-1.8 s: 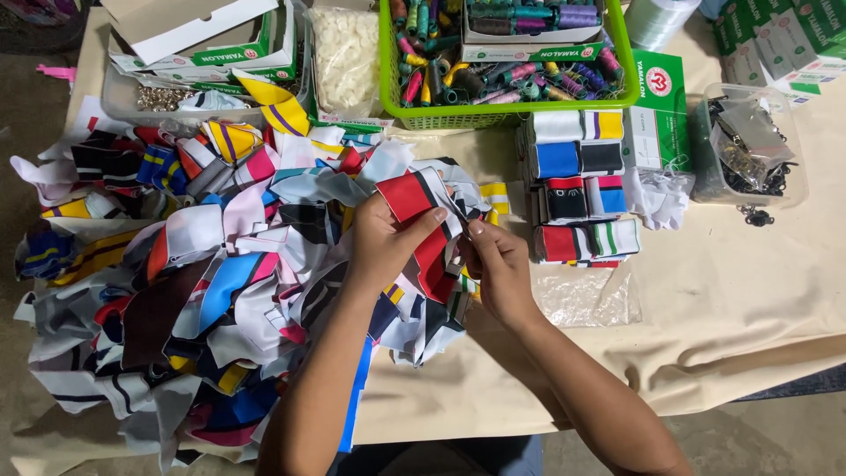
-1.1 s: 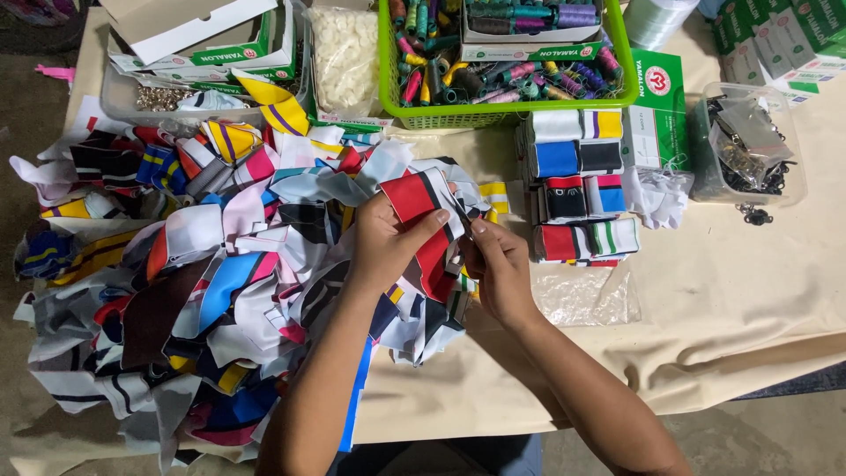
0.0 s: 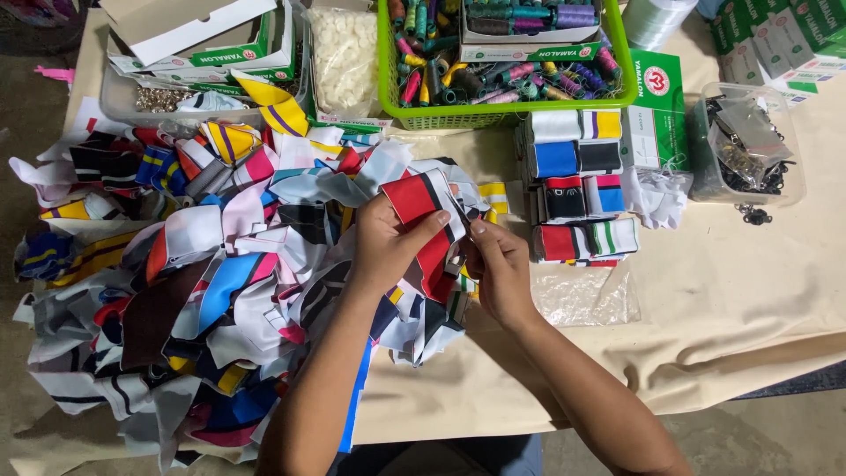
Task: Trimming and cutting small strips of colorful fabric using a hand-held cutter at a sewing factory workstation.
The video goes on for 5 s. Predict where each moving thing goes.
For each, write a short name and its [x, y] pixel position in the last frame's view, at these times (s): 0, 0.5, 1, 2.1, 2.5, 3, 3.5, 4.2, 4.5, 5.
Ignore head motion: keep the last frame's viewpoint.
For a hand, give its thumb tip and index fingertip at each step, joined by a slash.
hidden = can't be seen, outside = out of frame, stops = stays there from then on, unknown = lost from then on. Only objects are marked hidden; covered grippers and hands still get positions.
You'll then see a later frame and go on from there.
red, black and white striped fabric strip: [430, 227] [429, 228] [430, 228] [445, 238] [435, 248] [433, 250] [443, 258] [450, 257] [451, 249] [429, 245]
thread snips with black blades: [468, 227] [467, 228] [468, 228] [495, 215] [477, 232] [472, 229] [489, 209] [492, 206] [500, 203] [475, 201]
left hand: [454, 214]/[441, 194] [454, 213]/[441, 193] [453, 215]/[439, 197] [457, 217]/[458, 222] [436, 200]/[438, 183] [431, 216]/[434, 196] [459, 224]/[444, 252] [466, 208]/[465, 238] [473, 214]/[466, 221] [425, 212]/[427, 229]
right hand: [475, 223]/[461, 252] [475, 223]/[466, 255] [475, 225]/[467, 255] [472, 219]/[470, 238] [448, 239]/[466, 258] [451, 240]/[463, 258] [463, 214]/[473, 242] [466, 214]/[478, 240] [471, 211]/[488, 234] [469, 196]/[461, 208]

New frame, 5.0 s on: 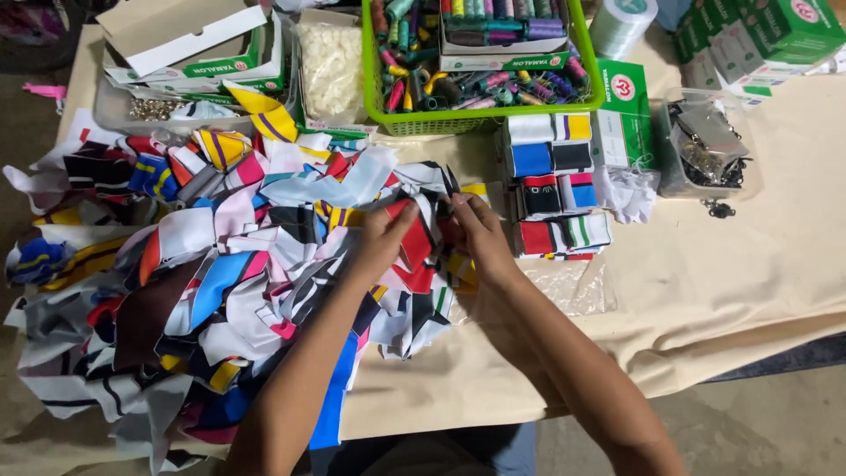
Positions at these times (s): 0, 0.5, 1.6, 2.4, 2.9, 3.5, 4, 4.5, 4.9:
red, black and white striped fabric strip: [415, 242] [417, 224] [414, 223] [419, 221] [421, 220] [423, 223] [419, 228] [416, 222] [416, 219]
thread snips with black blades: [456, 196] [454, 207] [450, 213] [462, 225] [454, 223] [454, 221] [450, 225] stops
left hand: [411, 210]/[413, 227] [430, 205]/[419, 196] [420, 204]/[411, 193] [432, 221]/[416, 198] [432, 215]/[418, 195] [435, 220]/[416, 198] [425, 209]/[411, 197] [427, 210]/[410, 191] [423, 208]/[406, 187]
right hand: [450, 191]/[444, 203] [457, 200]/[441, 220] [453, 208]/[464, 237] [467, 219]/[452, 231] [456, 215]/[457, 246] [450, 211]/[455, 246] [452, 217]/[452, 247] [443, 222]/[442, 252] [443, 215]/[443, 249]

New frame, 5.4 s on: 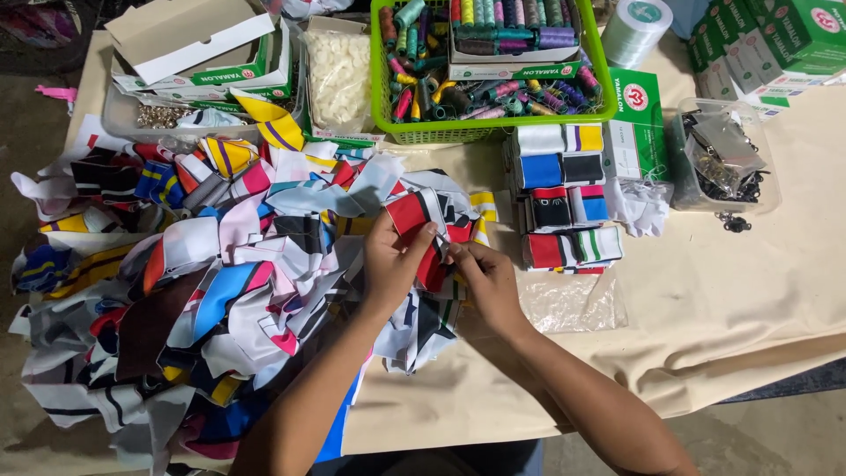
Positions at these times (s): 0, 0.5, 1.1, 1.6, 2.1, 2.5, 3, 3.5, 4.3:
left hand: [434, 226]/[420, 209] [448, 230]/[434, 217] [417, 210]/[414, 204] [430, 222]/[417, 205] [442, 229]/[424, 210] [425, 220]/[406, 208] [429, 222]/[403, 204] [430, 223]/[403, 203] [440, 229]/[418, 210]

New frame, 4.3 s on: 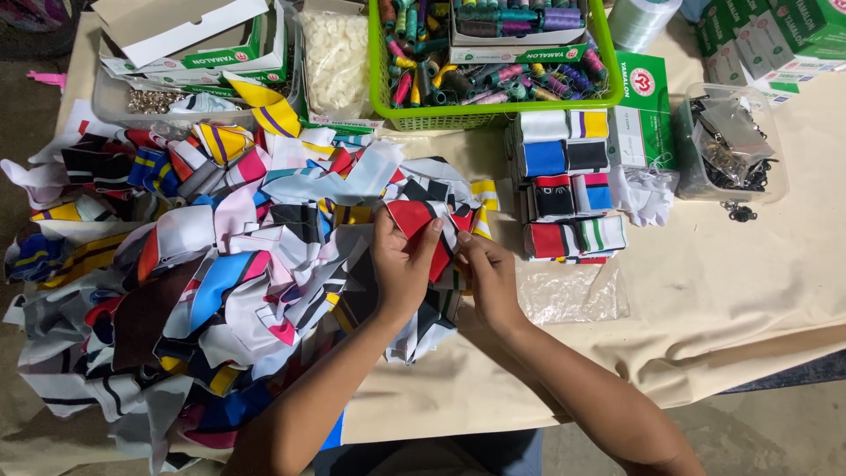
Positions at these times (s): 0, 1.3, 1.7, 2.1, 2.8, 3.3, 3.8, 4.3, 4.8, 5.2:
red, black and white striped fabric strip: [426, 234] [432, 234] [456, 260] [452, 260] [435, 250] [431, 250] [429, 236] [424, 231] [405, 218] [409, 219]
thread snips with black blades: [459, 234] [537, 221] [534, 217] [529, 218] [472, 243] [464, 216] [465, 197] [466, 194] [457, 202] [445, 212]
left hand: [441, 220]/[419, 201] [434, 214]/[422, 195] [458, 231]/[450, 258] [450, 258]/[452, 268] [453, 227]/[442, 244] [444, 205]/[435, 235] [435, 202]/[430, 209] [429, 197]/[423, 192] [409, 184]/[399, 176] [412, 190]/[400, 182]
right hand: [461, 232]/[455, 267] [510, 215]/[500, 226] [512, 212]/[496, 231] [501, 220]/[485, 242] [426, 246]/[442, 251] [429, 227]/[443, 237] [435, 208]/[443, 216] [432, 206]/[435, 211] [464, 201]/[452, 237] [445, 203]/[438, 240]

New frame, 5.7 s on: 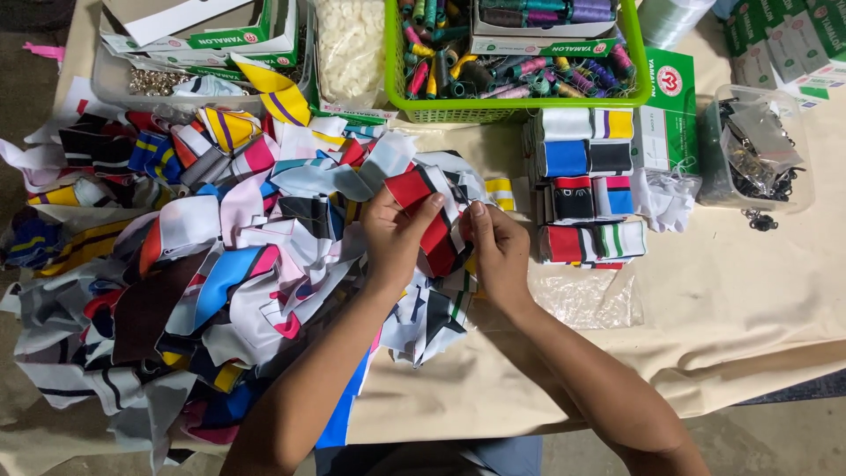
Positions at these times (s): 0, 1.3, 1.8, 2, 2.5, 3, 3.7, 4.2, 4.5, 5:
left hand: [443, 197]/[429, 183] [454, 204]/[439, 187] [445, 195]/[431, 183] [425, 186]/[416, 179] [431, 191]/[426, 183] [445, 200]/[439, 188] [448, 205]/[438, 191] [440, 200]/[432, 187] [454, 211]/[446, 197] [455, 214]/[445, 197]

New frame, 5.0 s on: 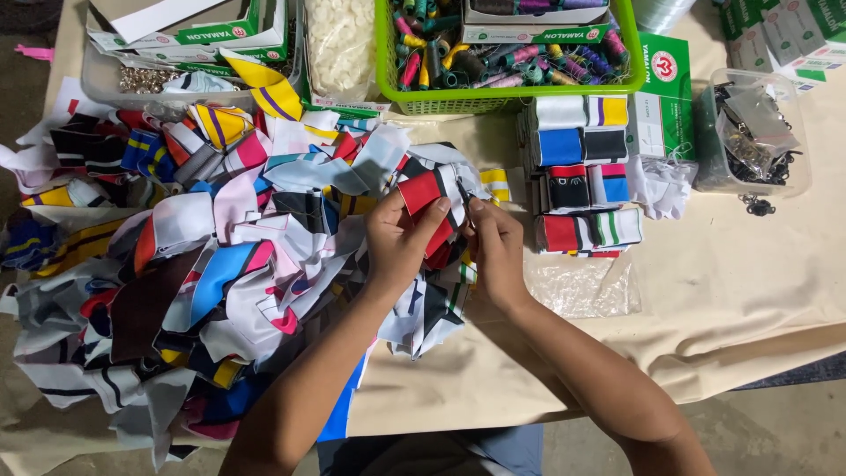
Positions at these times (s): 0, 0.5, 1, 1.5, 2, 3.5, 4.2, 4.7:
left hand: [449, 206]/[439, 190] [456, 207]/[449, 200] [454, 209]/[447, 199] [452, 208]/[445, 194] [459, 214]/[452, 199] [447, 202]/[436, 181] [464, 218]/[455, 197] [459, 215]/[448, 187]

